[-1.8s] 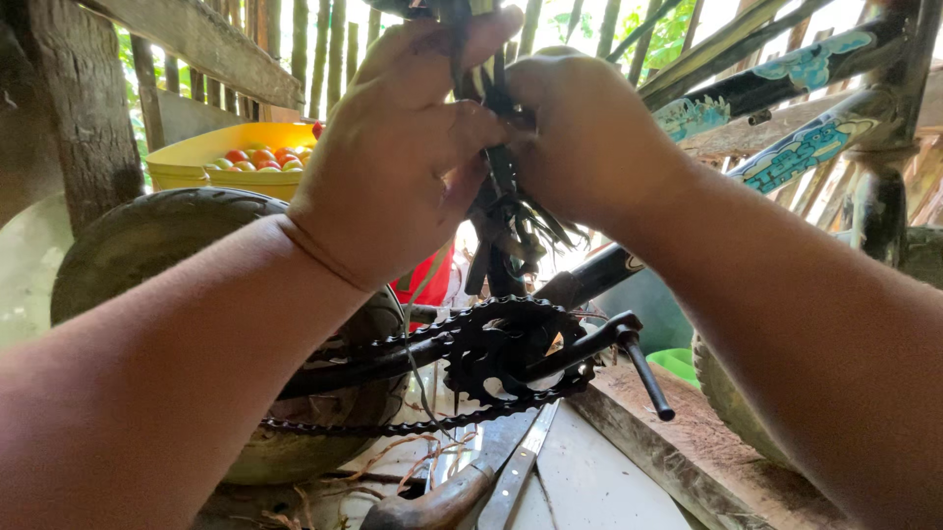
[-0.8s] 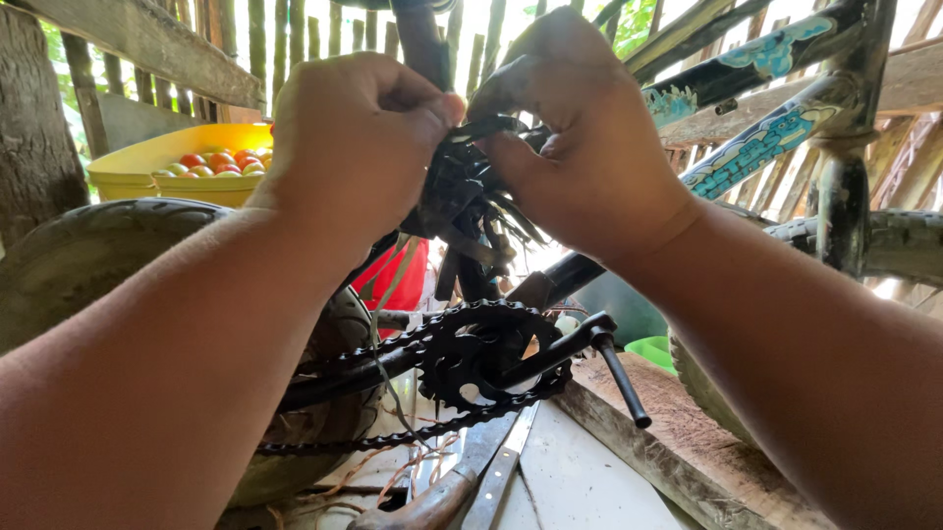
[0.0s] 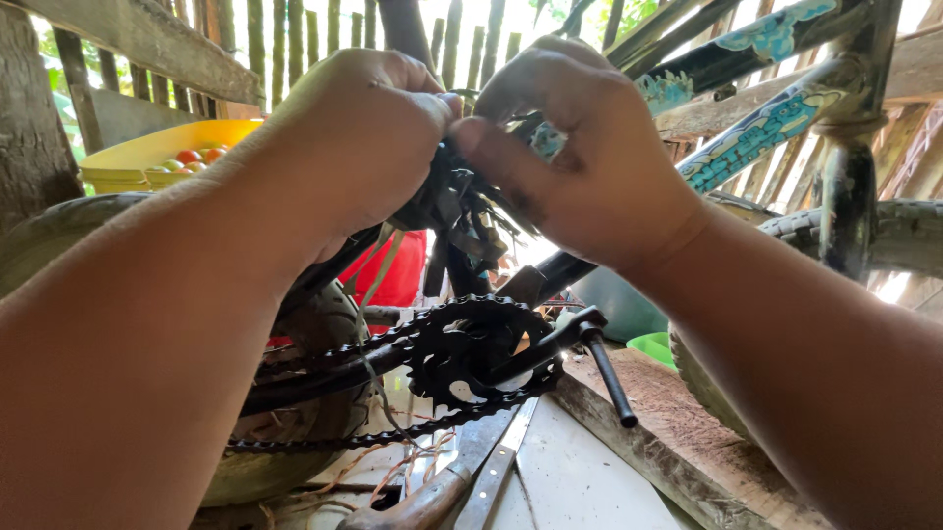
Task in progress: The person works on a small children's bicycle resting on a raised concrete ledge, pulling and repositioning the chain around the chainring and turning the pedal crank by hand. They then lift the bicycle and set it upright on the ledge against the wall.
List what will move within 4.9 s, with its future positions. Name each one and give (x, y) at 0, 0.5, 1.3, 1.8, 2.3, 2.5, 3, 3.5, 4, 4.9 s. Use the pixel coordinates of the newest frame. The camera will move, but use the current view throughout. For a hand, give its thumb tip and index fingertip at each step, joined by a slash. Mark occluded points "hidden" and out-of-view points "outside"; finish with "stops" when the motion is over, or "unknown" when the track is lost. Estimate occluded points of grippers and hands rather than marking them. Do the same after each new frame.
black rubber strip: (460, 125) (464, 125) (436, 137) (435, 141) (431, 149) (430, 142) (422, 149) (422, 142) (418, 132) (408, 131)
left hand: (450, 107)/(457, 125) (463, 113)/(459, 134) (386, 104)/(388, 99) (355, 94)/(347, 90) (339, 129)/(332, 131) (320, 82)/(286, 133) (329, 17)/(349, 43) (321, 13)/(352, 55) (311, 59)/(330, 51) (320, 40)/(341, 73)
right hand: (459, 142)/(491, 138) (471, 157)/(497, 147) (491, 161)/(518, 158) (521, 155)/(543, 155) (513, 172)/(546, 194) (487, 186)/(524, 193) (444, 215)/(443, 187) (451, 215)/(456, 207) (454, 205)/(468, 196) (443, 189)/(452, 189)

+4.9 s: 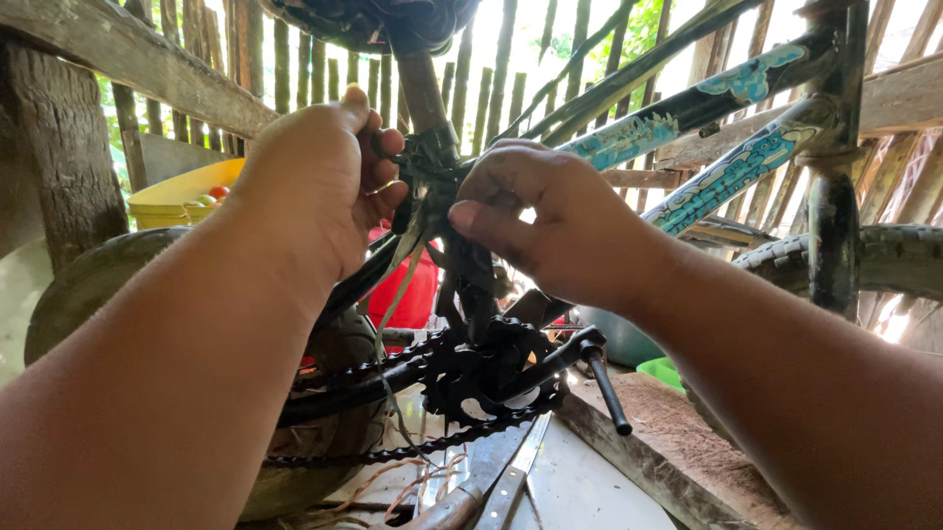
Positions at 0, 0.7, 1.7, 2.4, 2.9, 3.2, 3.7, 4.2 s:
black rubber strip: (430, 171) (465, 161) (472, 149) (473, 159) (464, 146) (450, 150) (448, 167) (448, 167)
left hand: (355, 96)/(373, 122) (458, 165)/(443, 141) (471, 114)/(460, 110) (453, 163)/(462, 149) (460, 135)/(468, 140) (433, 134)/(451, 122) (391, 156)/(380, 126) (367, 330)/(356, 309)
right hand: (462, 221)/(469, 220) (488, 144)/(491, 107) (494, 160)/(542, 50) (502, 142)/(535, 89) (476, 178)/(489, 152) (477, 163)/(489, 158) (548, 158)/(563, 148) (630, 302)/(626, 294)

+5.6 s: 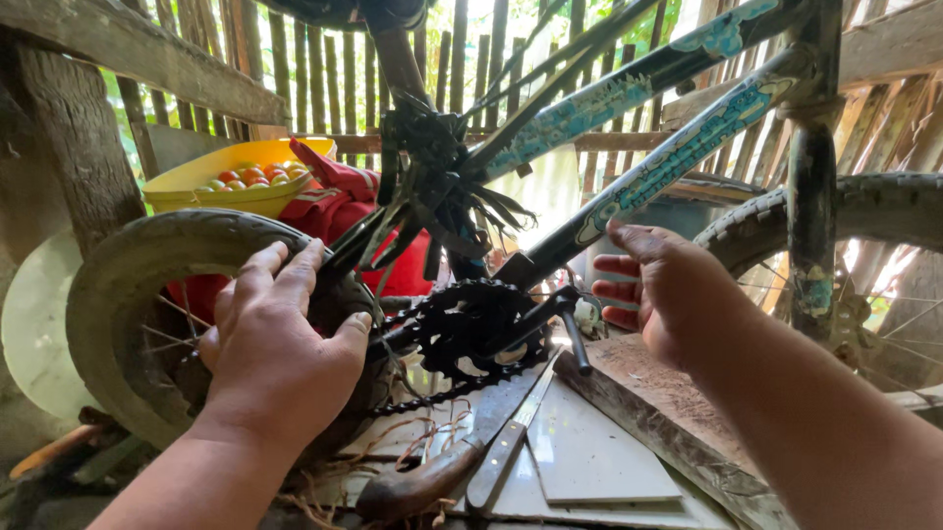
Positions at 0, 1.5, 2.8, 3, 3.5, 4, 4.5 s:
left hand: (363, 322)/(314, 241) outside/(218, 444) unknown
right hand: (617, 226)/(605, 239) outside/(607, 505) unknown

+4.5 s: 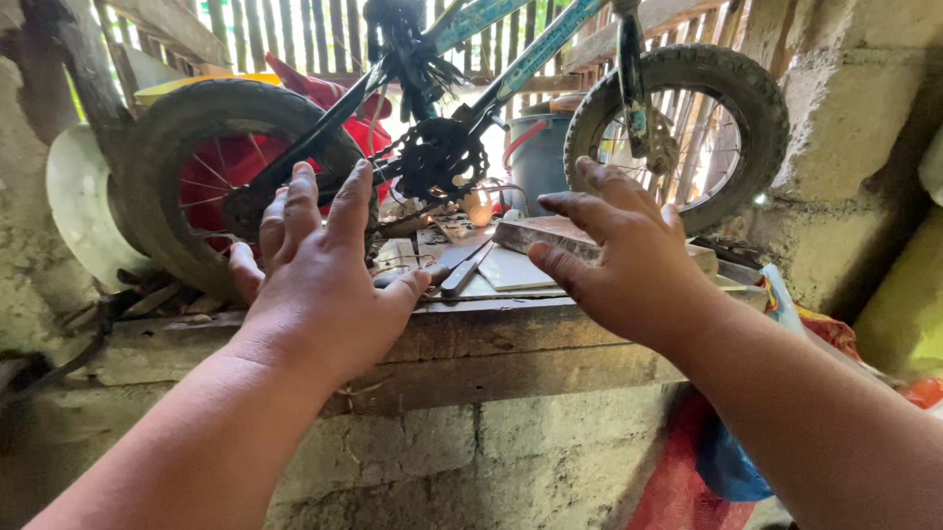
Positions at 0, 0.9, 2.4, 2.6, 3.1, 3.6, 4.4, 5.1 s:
black bicycle chain: (383, 152) (383, 152) (383, 152) (383, 152) (383, 152) (383, 152) (396, 138) (406, 139)
left hand: (425, 278)/(360, 156) (454, 149)/(417, 69) (367, 140)/(323, 103) (360, 131)/(330, 105) (356, 151)/(332, 107) (346, 167)/(338, 149) (381, 169)/(385, 163) (395, 164)/(396, 162)
right hand: (537, 253)/(549, 204) (557, 128)/(567, 105) (493, 136)/(491, 105) (480, 147)/(480, 108) stops

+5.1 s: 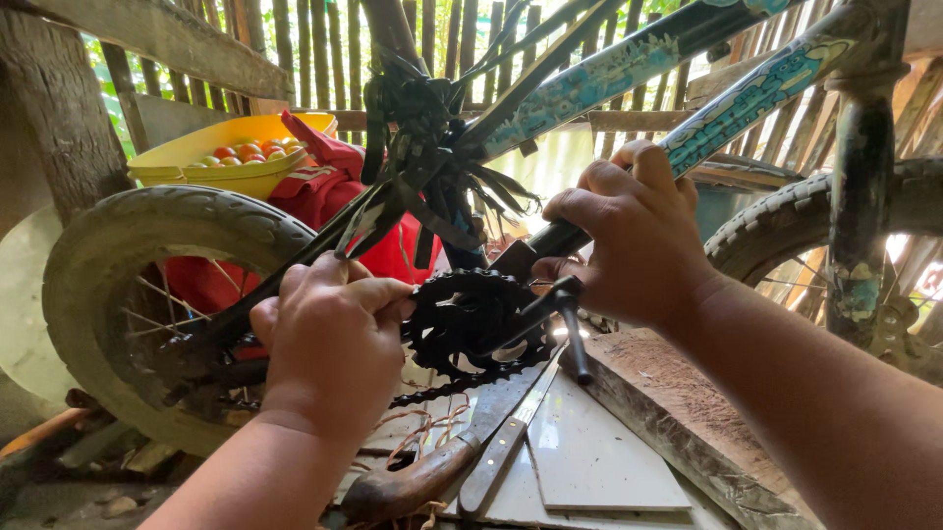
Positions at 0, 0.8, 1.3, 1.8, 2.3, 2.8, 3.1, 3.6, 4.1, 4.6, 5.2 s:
black bicycle chain: (413, 294) (408, 301) (449, 270) (408, 292) (403, 294) (399, 286) (399, 292) (387, 295) (414, 290) (445, 278) (445, 276)
left hand: (401, 310)/(406, 304) (410, 321)/(407, 295) (426, 287)/(439, 277) (422, 327)/(410, 320) (473, 375)/(475, 395) (500, 391)/(491, 406) (493, 399)/(498, 416) (304, 357)/(305, 362) (414, 321)/(399, 286) (432, 296)/(426, 286) (430, 287)/(422, 284)
right hand: (539, 285)/(557, 219) (538, 282)/(554, 216) (537, 278)/(557, 217) (541, 276)/(560, 214) (541, 274)/(561, 219) (571, 260)/(559, 217) (572, 258)/(561, 216) (576, 262)/(555, 215) (562, 271)/(570, 233) (519, 344)/(526, 350) (511, 357)/(536, 372)

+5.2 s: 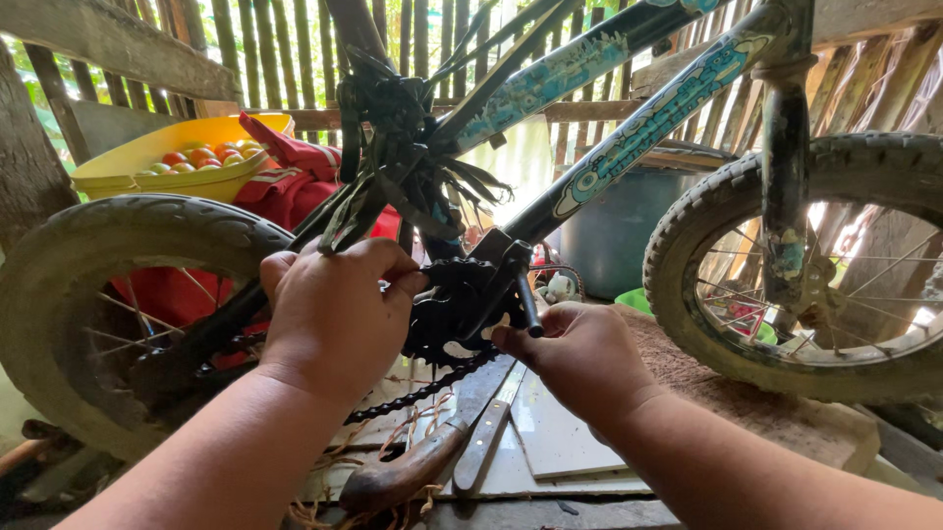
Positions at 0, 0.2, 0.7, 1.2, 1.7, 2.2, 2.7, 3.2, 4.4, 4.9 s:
black bicycle chain: (424, 269) (419, 273) (417, 278) (440, 270) (439, 266) (444, 266) (443, 265) (416, 264) (407, 280) (402, 288)
left hand: (417, 279)/(407, 277) (418, 283)/(411, 274) (408, 301)/(408, 275) (401, 294)/(396, 289) (404, 279)/(406, 272) (410, 289)/(409, 274) (415, 287)/(414, 273) (368, 304)/(372, 271) (376, 310)/(359, 309) (375, 325)/(360, 323)
right hand: (497, 340)/(520, 353) (505, 340)/(514, 343) (517, 305)/(527, 304) (511, 272)/(520, 273) (524, 265)/(526, 280) (509, 325)/(526, 326) (517, 332)/(522, 337) (522, 295)/(520, 300) (501, 278)/(512, 280) (488, 268)/(496, 271)

